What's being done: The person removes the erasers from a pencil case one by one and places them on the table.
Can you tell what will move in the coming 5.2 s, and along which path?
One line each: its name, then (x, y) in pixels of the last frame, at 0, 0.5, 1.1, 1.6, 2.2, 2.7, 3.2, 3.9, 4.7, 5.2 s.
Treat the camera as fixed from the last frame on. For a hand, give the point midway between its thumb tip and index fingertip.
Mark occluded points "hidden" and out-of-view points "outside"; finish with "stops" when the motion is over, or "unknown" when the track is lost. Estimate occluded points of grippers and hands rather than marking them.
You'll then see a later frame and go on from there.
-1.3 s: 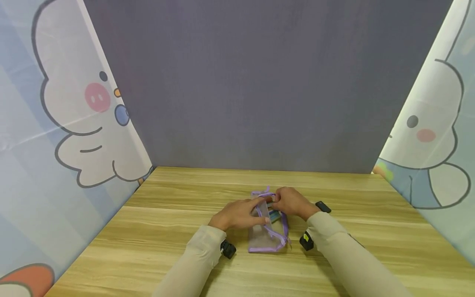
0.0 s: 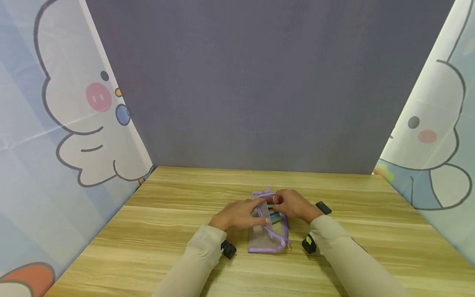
gray-blue eraser: (271, 206) (271, 207) (272, 207) (274, 205) (277, 204) (279, 201) (278, 201) (284, 201) (295, 202) (302, 204)
right hand: (276, 210) (275, 210) (274, 211) (273, 211) (275, 210) (277, 207) (278, 206) (284, 206) (295, 206) (302, 209)

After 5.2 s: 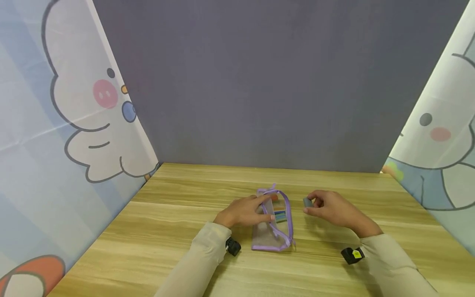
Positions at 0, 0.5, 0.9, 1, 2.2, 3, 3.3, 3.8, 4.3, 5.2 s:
gray-blue eraser: (308, 203) (315, 202) (320, 199) (321, 199) (329, 198) (335, 199) (338, 199) (342, 200) (343, 202) (346, 206)
right hand: (308, 208) (315, 207) (320, 204) (320, 204) (330, 203) (337, 203) (340, 203) (343, 204) (346, 206) (350, 211)

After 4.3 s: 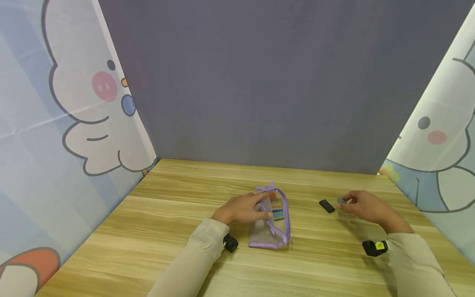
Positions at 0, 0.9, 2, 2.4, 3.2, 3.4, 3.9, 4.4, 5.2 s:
gray-blue eraser: (341, 201) (344, 206) (344, 209) (345, 214) stops
right hand: (344, 206) (348, 211) (349, 212) (348, 210) (342, 205) (340, 204) (332, 204) (324, 205) (317, 207)

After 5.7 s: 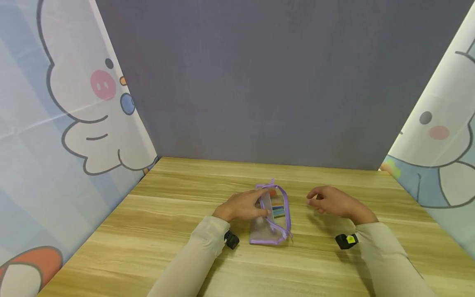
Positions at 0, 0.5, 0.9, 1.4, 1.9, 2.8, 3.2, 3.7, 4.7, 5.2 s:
right hand: (309, 204) (299, 202) (291, 200) (284, 200) (282, 205) (281, 208) (281, 209) (281, 211) (283, 208) (278, 209)

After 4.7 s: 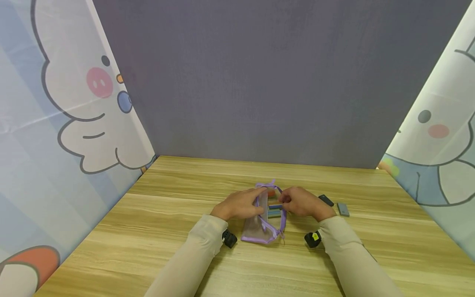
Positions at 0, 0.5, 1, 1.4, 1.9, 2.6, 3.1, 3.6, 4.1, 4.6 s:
right hand: (282, 207) (277, 208) (274, 211) (273, 212) (274, 211) (272, 212) (278, 212) (280, 209) (283, 206) (288, 206)

